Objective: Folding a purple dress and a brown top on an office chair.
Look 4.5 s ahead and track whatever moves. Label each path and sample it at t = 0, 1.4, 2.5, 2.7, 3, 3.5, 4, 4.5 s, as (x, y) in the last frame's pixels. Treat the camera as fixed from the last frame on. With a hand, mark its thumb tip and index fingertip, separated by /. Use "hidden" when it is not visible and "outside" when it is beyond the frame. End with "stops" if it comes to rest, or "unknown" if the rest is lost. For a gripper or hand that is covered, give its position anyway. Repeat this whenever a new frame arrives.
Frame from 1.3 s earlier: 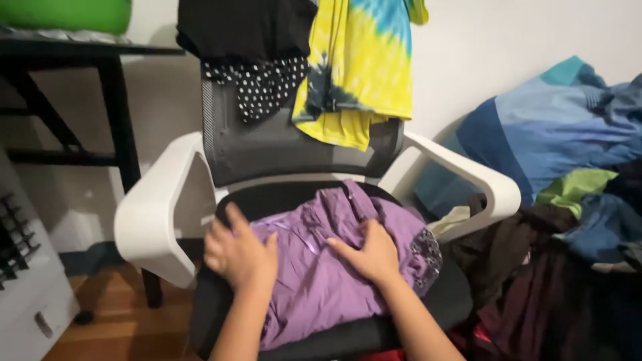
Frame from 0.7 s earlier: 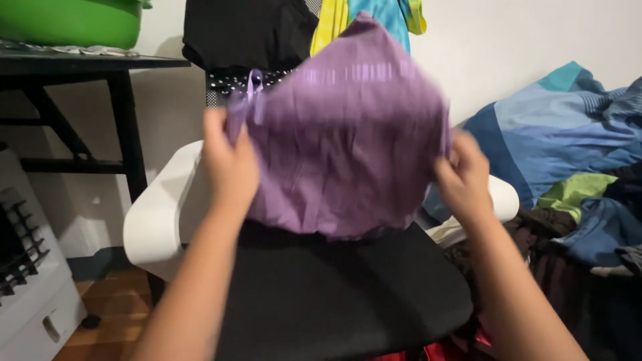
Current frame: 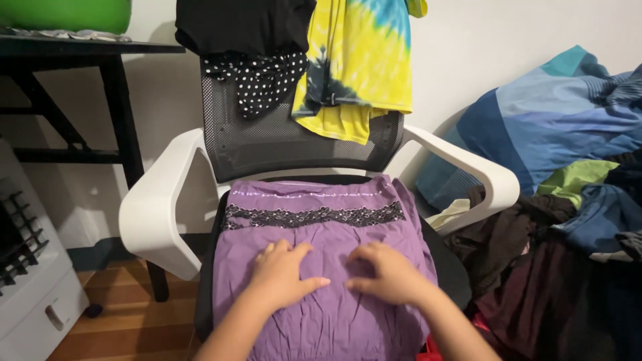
purple dress with black lace: (323, 269) (328, 272) (369, 231) (346, 270) (344, 278) (341, 270) (350, 250) (347, 256)
left hand: (326, 282)/(309, 249) (298, 173)/(302, 161) (227, 141)/(225, 166) (251, 226)/(241, 199) (276, 244)/(235, 204) (262, 296)/(260, 278) (256, 213)/(260, 201) (223, 278)/(237, 269)
right hand: (352, 289)/(351, 265) (387, 287)/(377, 244) (511, 197)/(521, 190) (472, 260)/(489, 245) (435, 281)/(458, 262) (442, 263)/(438, 255) (423, 260)/(428, 216) (453, 333)/(413, 298)

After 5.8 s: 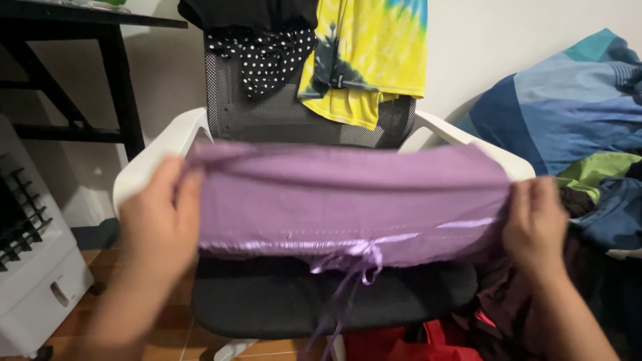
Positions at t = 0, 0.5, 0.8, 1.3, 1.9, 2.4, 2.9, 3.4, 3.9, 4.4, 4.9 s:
purple dress with black lace: (346, 206) (336, 223) (331, 220) (331, 221) (359, 229) (377, 244) (355, 226) (343, 122) (335, 241) (338, 231) (333, 231)
left hand: (192, 176)/(195, 172) (294, 212)/(302, 194) (297, 252)/(283, 225) (230, 217)/(220, 225) (223, 142)/(214, 150) (224, 241)/(232, 176) (188, 169)/(189, 164) (186, 113)/(191, 97) (250, 314)/(226, 251) (233, 217)/(231, 217) (269, 255)/(250, 233)
right hand: (520, 188)/(522, 194) (387, 224)/(389, 199) (373, 249)/(373, 229) (449, 220)/(483, 208) (576, 180)/(585, 150) (588, 207)/(569, 194) (508, 212)/(510, 206) (523, 140)/(507, 129) (457, 274)/(462, 245) (434, 211)/(441, 205) (382, 247)/(379, 223)

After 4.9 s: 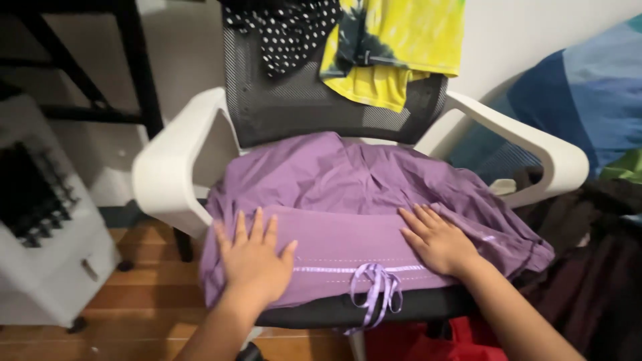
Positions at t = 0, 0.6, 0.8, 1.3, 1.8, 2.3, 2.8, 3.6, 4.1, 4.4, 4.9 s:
purple dress with black lace: (356, 219) (362, 216) (365, 219) (390, 227) (382, 222) (395, 226) (393, 218) (401, 222) (392, 225) (393, 229) (371, 224)
left hand: (291, 242)/(271, 217) (240, 278)/(199, 278) (254, 258)/(261, 236) (411, 243)/(373, 247) (269, 245)/(266, 246) (331, 163)/(339, 133) (286, 140)/(292, 123) (271, 131)/(266, 136) (332, 166)/(328, 156) (338, 178)/(328, 153) (303, 267)/(334, 224)
right hand: (407, 237)/(405, 210) (296, 270)/(297, 236) (307, 274)/(300, 243) (340, 325)/(325, 314) (334, 249)/(333, 232) (314, 282)/(320, 227) (325, 265)/(330, 226) (310, 265)/(291, 236) (320, 241)/(329, 210) (333, 230)/(337, 208) (442, 225)/(475, 214)

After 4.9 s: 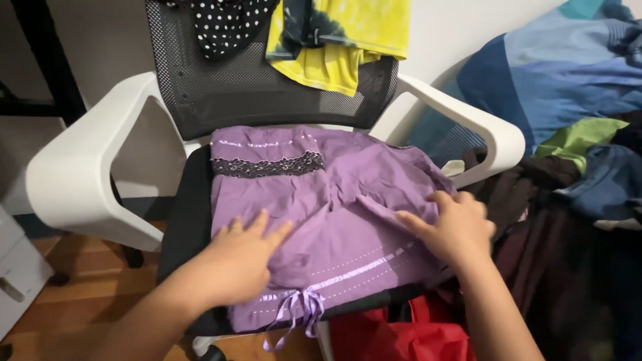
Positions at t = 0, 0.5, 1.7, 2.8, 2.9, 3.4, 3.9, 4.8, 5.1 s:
purple dress with black lace: (329, 221) (319, 215) (298, 224) (301, 226) (302, 223) (299, 221) (311, 218) (299, 229) (301, 231)
left hand: (256, 272)/(290, 223) (376, 190)/(368, 217) (298, 141)/(267, 124) (360, 165)/(353, 154) (355, 156)/(349, 145) (350, 145)/(341, 127) (320, 260)/(316, 223) (254, 323)/(287, 278) (241, 322)/(259, 285)
right hand: (400, 217)/(431, 203) (418, 195)/(408, 175) (362, 271)/(341, 236) (326, 251)/(343, 214) (326, 257)/(342, 217) (326, 255)/(342, 217) (324, 249)/(324, 221) (387, 316)/(343, 260) (400, 318)/(369, 269)

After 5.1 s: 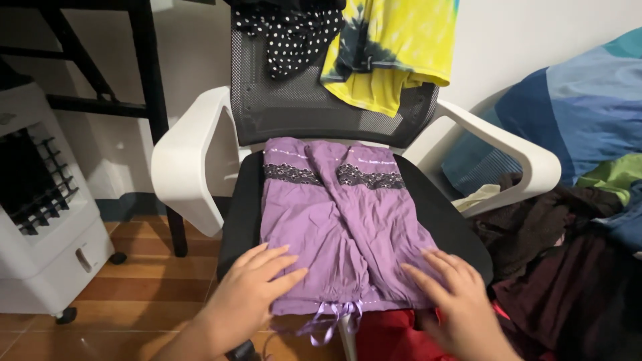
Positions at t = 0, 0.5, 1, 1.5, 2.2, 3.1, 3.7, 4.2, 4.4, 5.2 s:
purple dress with black lace: (343, 229) (348, 225) (349, 223) (345, 217) (350, 223) (345, 204) stops
left hand: (286, 303)/(304, 272) (288, 305)/(325, 277) (311, 306)/(339, 258) (367, 271)/(382, 260) (343, 247)/(361, 247) (273, 155)/(308, 174) (289, 198)/(275, 210) (287, 194)/(271, 207) (278, 203)/(265, 210) (261, 173)/(260, 165)
right hand: (430, 319)/(404, 268) (338, 320)/(343, 315) (335, 239)/(334, 242) (355, 219)/(342, 216) (367, 296)/(353, 273) (353, 165)/(351, 161) (356, 203)/(359, 182) (346, 215)/(348, 190) (338, 225)/(337, 202) (388, 245)/(364, 217)

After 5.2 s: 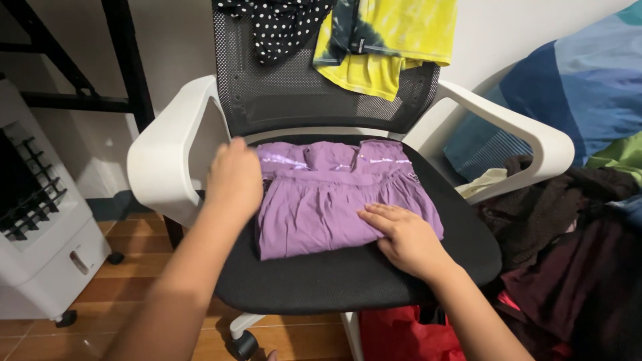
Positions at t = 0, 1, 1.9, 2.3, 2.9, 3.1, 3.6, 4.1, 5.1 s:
purple dress with black lace: (341, 199) (342, 210) (356, 257) (357, 257) (356, 247) (363, 249) (381, 263) (382, 266) (367, 228)
left hand: (250, 169)/(248, 161) (323, 203)/(314, 180) (356, 268)/(389, 265) (276, 206)/(227, 182) (270, 147)/(280, 128) (292, 171)/(326, 155) (282, 286)/(310, 299) (420, 252)/(397, 169) (355, 173)/(387, 173)
right hand: (387, 241)/(360, 213) (355, 223)/(345, 153) (411, 308)/(378, 273) (406, 332)/(359, 286) (399, 332)/(362, 302) (401, 332)/(363, 297) (411, 334)/(385, 305) (405, 319)/(380, 293) (449, 273)/(421, 238)

